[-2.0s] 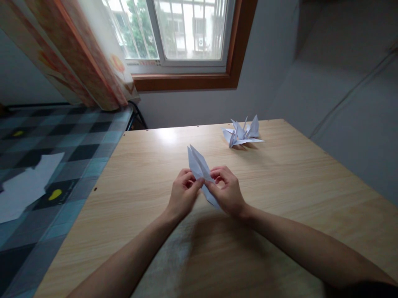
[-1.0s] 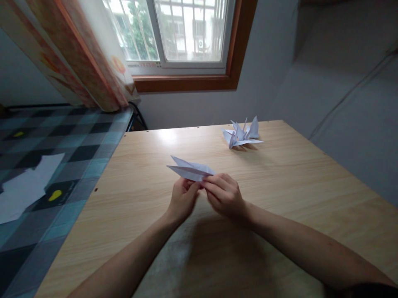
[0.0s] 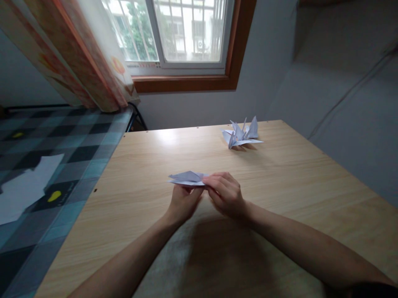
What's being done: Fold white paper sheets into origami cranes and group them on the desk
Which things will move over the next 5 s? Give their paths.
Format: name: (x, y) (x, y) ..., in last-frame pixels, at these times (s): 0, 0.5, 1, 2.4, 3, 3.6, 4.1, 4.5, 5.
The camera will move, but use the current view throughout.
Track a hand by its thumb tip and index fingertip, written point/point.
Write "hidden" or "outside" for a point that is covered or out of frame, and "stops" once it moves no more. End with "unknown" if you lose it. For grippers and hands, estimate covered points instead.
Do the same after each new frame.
white origami paper crane: (193, 180) (199, 179) (204, 184) (207, 181) (207, 186) (205, 179) stops
left hand: (207, 184)/(206, 181) (210, 189)/(208, 182) (206, 183)/(194, 169) (203, 184)/(201, 178) (203, 185)/(205, 186) (208, 189)/(201, 169) (205, 180)/(202, 183) (203, 179)/(203, 179) (201, 181)/(199, 182)
right hand: (210, 186)/(201, 186) (209, 178)/(208, 176) (207, 178)/(211, 173) (208, 179)/(212, 176) (211, 180)/(206, 183) (206, 182)/(208, 170) (206, 182)/(210, 168) (207, 180)/(210, 173) (210, 175)/(215, 164)

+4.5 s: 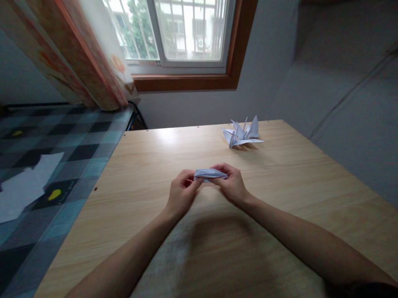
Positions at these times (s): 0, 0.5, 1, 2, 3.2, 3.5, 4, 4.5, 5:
white origami paper crane: (209, 175) (207, 175) (210, 174) (212, 172) (207, 171) (204, 172) (204, 180) (207, 185) (207, 185)
left hand: (203, 178)/(203, 178) (202, 180)/(199, 181) (204, 180)/(200, 181) (212, 191)/(207, 188) (206, 183)/(198, 169) (205, 183)/(202, 185) (205, 181)/(203, 183) (208, 184)/(205, 190) (208, 184)/(205, 189)
right hand: (207, 179)/(210, 173) (210, 174)/(215, 163) (205, 184)/(205, 179) (206, 183)/(211, 179) (208, 179)/(216, 172) (204, 185)/(208, 175) (207, 184)/(209, 173) (217, 180)/(217, 174) (216, 179)/(217, 172)

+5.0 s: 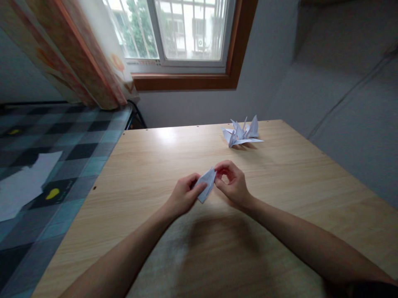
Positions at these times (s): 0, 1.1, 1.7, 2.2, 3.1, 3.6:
white origami paper crane: (206, 185) (205, 183) (208, 177) (206, 181) (206, 170) (207, 166)
left hand: (207, 184)/(204, 188) (207, 183)/(205, 184) (209, 186)/(209, 184) (211, 190)/(205, 188) (192, 172)/(191, 177) (186, 168)/(183, 174)
right hand: (215, 178)/(216, 172) (210, 176)/(217, 169) (211, 181)/(213, 182) (207, 190)/(210, 187) (226, 162)/(233, 161) (229, 163)/(230, 162)

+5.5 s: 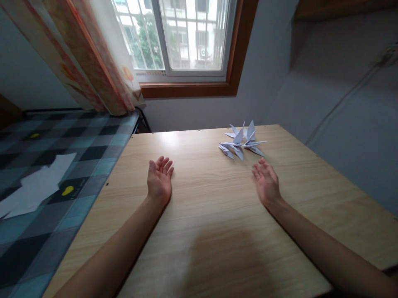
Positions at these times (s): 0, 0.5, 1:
left hand: (149, 159)/(165, 158) (194, 231)/(199, 182) unknown
right hand: (260, 165)/(261, 158) (235, 232)/(224, 181) (227, 235)/(214, 192)

